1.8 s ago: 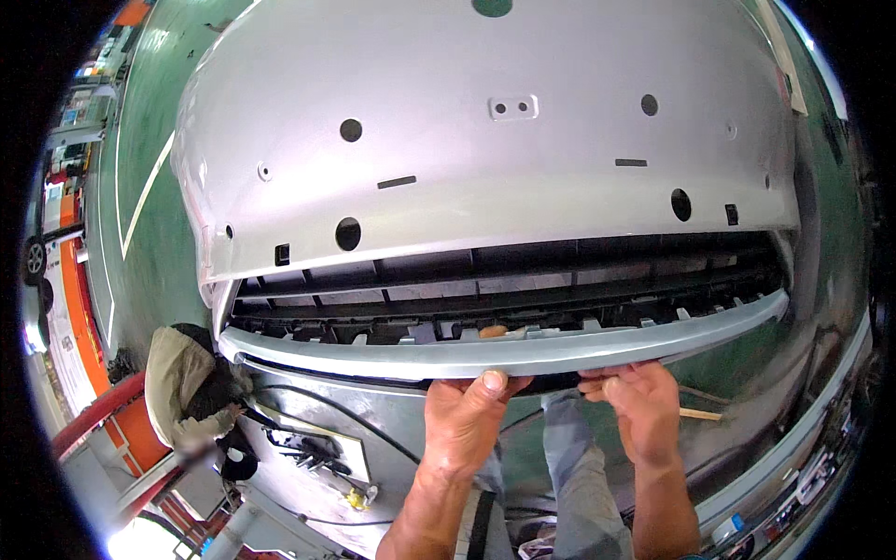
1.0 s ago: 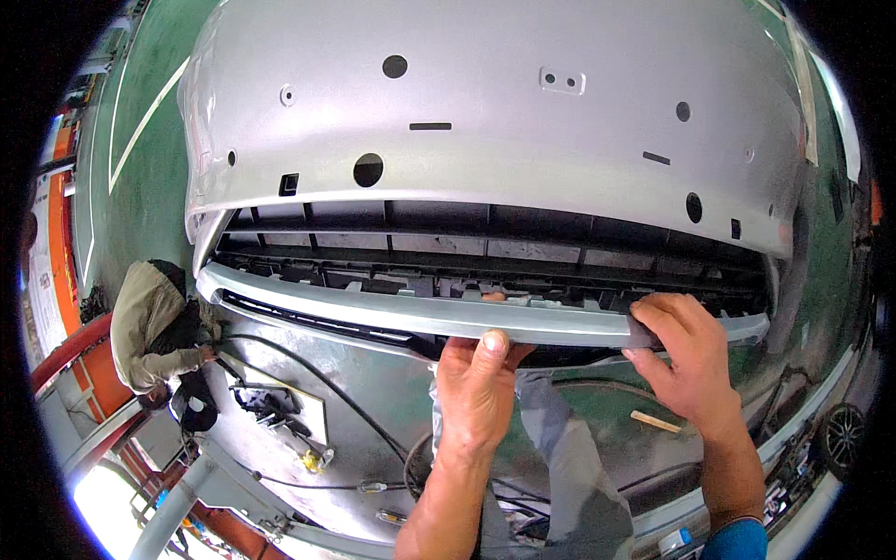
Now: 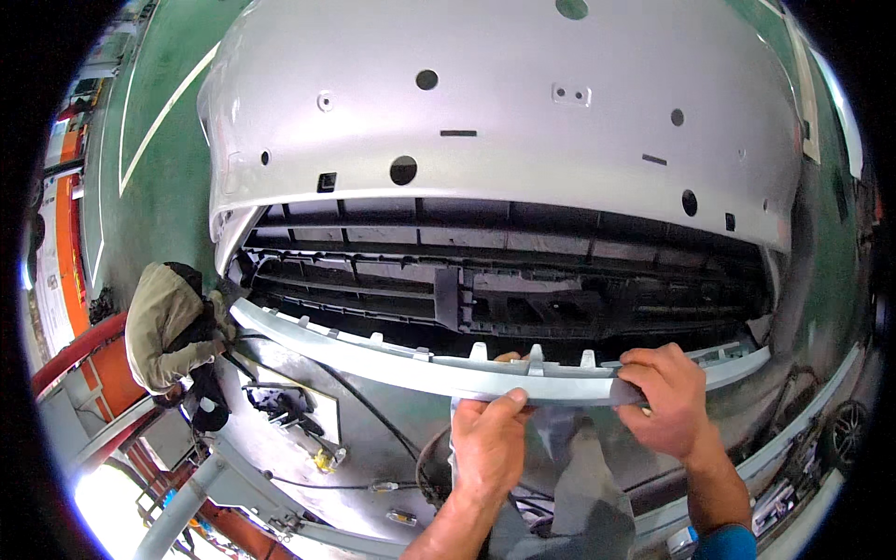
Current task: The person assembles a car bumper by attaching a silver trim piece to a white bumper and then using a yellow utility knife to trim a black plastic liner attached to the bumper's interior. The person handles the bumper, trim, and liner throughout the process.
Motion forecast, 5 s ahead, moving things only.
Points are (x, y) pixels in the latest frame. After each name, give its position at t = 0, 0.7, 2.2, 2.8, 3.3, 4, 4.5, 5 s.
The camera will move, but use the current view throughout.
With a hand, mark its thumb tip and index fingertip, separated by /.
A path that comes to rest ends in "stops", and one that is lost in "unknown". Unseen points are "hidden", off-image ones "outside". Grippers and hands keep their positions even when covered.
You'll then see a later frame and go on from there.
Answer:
silver bumper trim panel with black inner side: (490, 370) (443, 390) (358, 397) (345, 394) (349, 391) (357, 428) (393, 491) (540, 515)
left hand: (519, 391)/(516, 355) (508, 439)/(500, 419) (332, 471)/(347, 459) (329, 480)/(341, 465) (335, 480)/(342, 466) (353, 474)/(356, 463) (310, 508)/(316, 487) (351, 539)/(352, 511)
right hand: (629, 398)/(631, 373) (602, 467)/(606, 424) (524, 527)/(534, 505) (518, 524)/(525, 503) (516, 524)/(524, 502) (515, 526)/(533, 492) (494, 554)/(493, 537) (478, 534)/(475, 519)

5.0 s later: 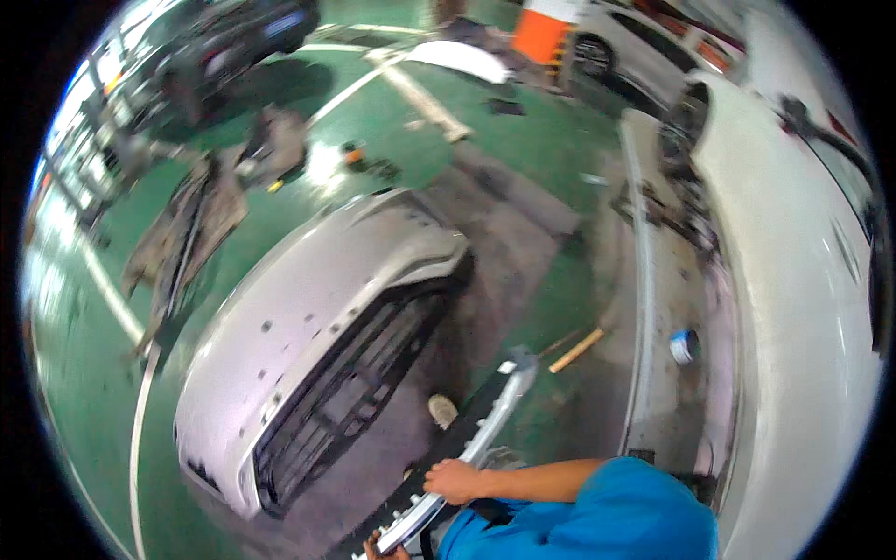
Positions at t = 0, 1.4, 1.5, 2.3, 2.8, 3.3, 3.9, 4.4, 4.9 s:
silver bumper trim panel with black inner side: (455, 455) (436, 459) (421, 473) (336, 527) (287, 514) (292, 474) (337, 471) (316, 494) (321, 497)
left hand: (392, 545)/(381, 533) (363, 544)/(348, 534) (356, 549)/(343, 540) (312, 547)/(302, 531) (366, 540)/(370, 521) (320, 498)/(332, 474) (316, 523)/(323, 486) (316, 557)/(319, 518) (318, 553)/(322, 517)
right hand: (450, 494)/(436, 488) (482, 417)/(483, 408) (461, 422)/(458, 408) (388, 478)/(378, 458) (377, 425)/(390, 407) (388, 385)/(402, 383) (399, 357)/(420, 372) (365, 355)/(395, 371) (342, 362)/(382, 381)

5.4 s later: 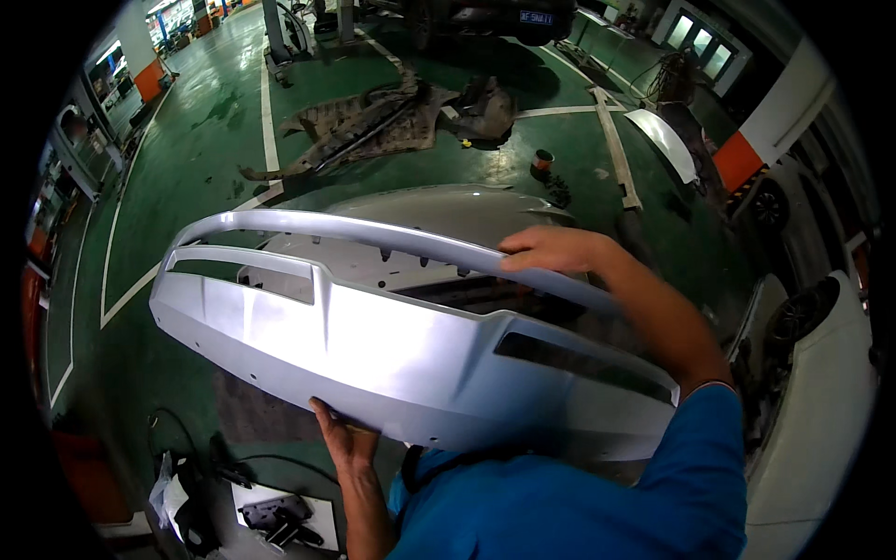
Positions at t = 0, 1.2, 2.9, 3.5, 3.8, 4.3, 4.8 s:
silver bumper trim panel with black inner side: (399, 350) (373, 358) (276, 380) (284, 434) (294, 424) (333, 400) (344, 377)
left hand: (311, 400)/(335, 381) (308, 395)/(346, 374) (308, 381)/(327, 380) (295, 364)/(312, 355) (301, 369)/(314, 358) (316, 392)/(329, 386) (305, 422)/(314, 397)
right hand: (504, 266)/(505, 270) (546, 260)/(557, 273) (559, 358)/(565, 319) (570, 404)/(577, 355) (574, 400)/(574, 363) (515, 369)/(502, 330) (484, 282)/(505, 291)

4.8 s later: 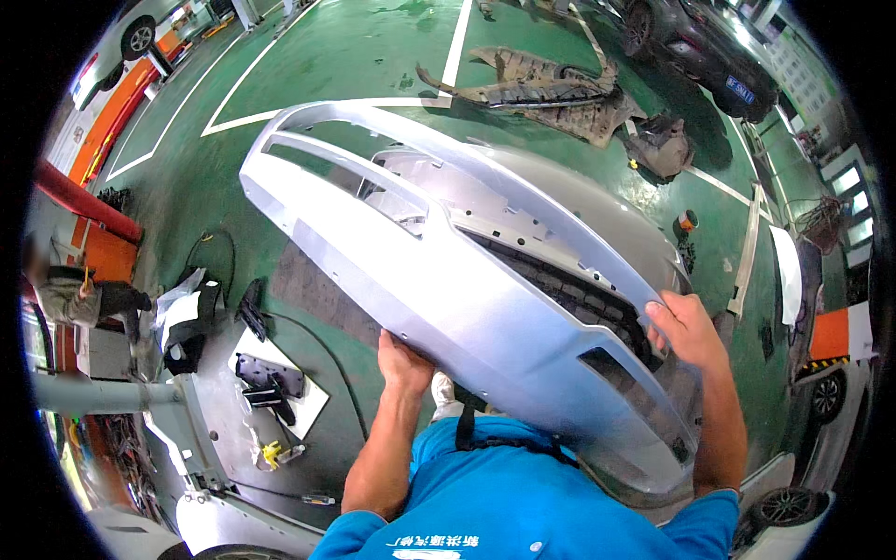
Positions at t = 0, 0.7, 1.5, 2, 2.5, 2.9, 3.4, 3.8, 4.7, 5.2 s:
silver bumper trim panel with black inner side: (469, 308) (466, 301) (464, 294) (450, 292) (460, 329) (404, 383) (335, 362) (329, 356) (408, 343) (433, 350)
yellow utility knife: hidden hidden (165, 258) (165, 258) (165, 258) (165, 258) (182, 224) (291, 253) (477, 393) (498, 384)
left hand: (389, 323)/(411, 306) (386, 320)/(411, 305) (382, 323)/(406, 309) (389, 325)/(408, 318) (398, 307)/(415, 307) (390, 359)/(399, 361) (353, 374)/(366, 374) (316, 380)/(338, 378) (374, 349)/(388, 353) (391, 348)/(404, 356)
right hand: (650, 306)/(656, 323) (652, 314)/(646, 329) (645, 301)/(641, 321) (644, 311)/(643, 328) (591, 412)/(605, 392) (527, 437)/(539, 414) (279, 276)/(284, 280) (345, 290)/(341, 296) (473, 401)/(468, 394) (494, 392)/(492, 394)

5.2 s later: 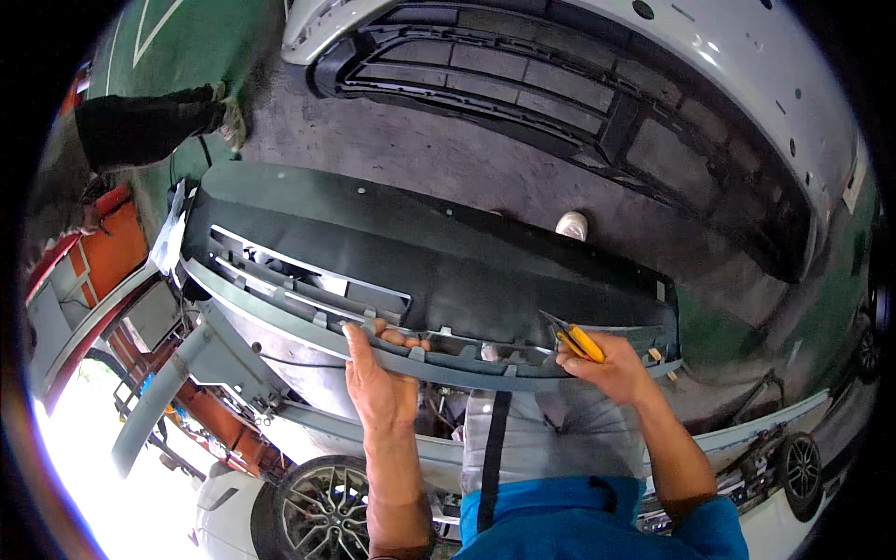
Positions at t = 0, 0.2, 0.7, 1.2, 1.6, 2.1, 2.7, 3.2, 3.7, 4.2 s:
silver bumper trim panel with black inner side: (441, 287) (441, 287) (507, 301) (526, 287) (560, 270) (550, 262) (549, 266) (538, 258) (534, 255) (523, 251)
yellow utility knife: (577, 340) (574, 332) (693, 348) (645, 370) (632, 316) (620, 299) (575, 345) (623, 405) (596, 413) (593, 416)
left hand: (344, 328)/(379, 325) (335, 328)/(371, 327) (358, 328)/(377, 337) (399, 314)/(414, 324) (446, 283)/(461, 295) (469, 273)/(482, 281) (480, 282)/(491, 281) (442, 275)/(458, 289) (410, 290)/(436, 299) (407, 300)/(434, 310)
right hand: (566, 365)/(563, 350) (565, 362)/(563, 352) (684, 367)/(687, 337) (626, 370)/(631, 350) (609, 329)/(622, 305) (601, 311)/(612, 298) (566, 347)/(573, 330) (636, 381)/(627, 370) (612, 376)/(601, 371) (602, 376)/(594, 374)

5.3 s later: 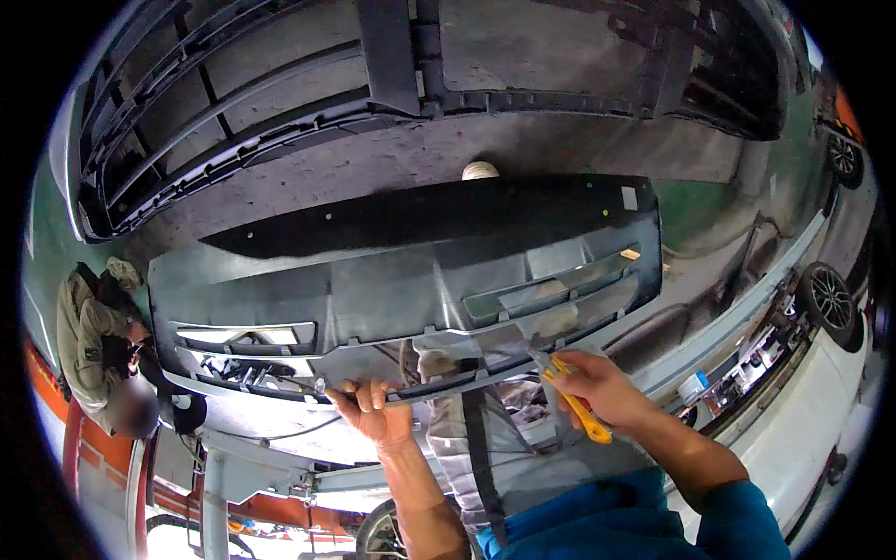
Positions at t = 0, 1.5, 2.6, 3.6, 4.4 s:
silver bumper trim panel with black inner side: (406, 287) (379, 301) (354, 292) (369, 297) (427, 236)
yellow utility knife: (575, 399) (494, 361) (505, 395) (506, 388) (507, 304)
left hand: (322, 396)/(347, 393) (345, 358)/(374, 353) (296, 373)/(324, 383) (326, 358)/(350, 369) (378, 279)/(394, 277)
right hand: (561, 376)/(555, 358) (480, 362)/(485, 341) (493, 376)/(480, 363) (485, 371)/(480, 373) (488, 283)/(490, 290)

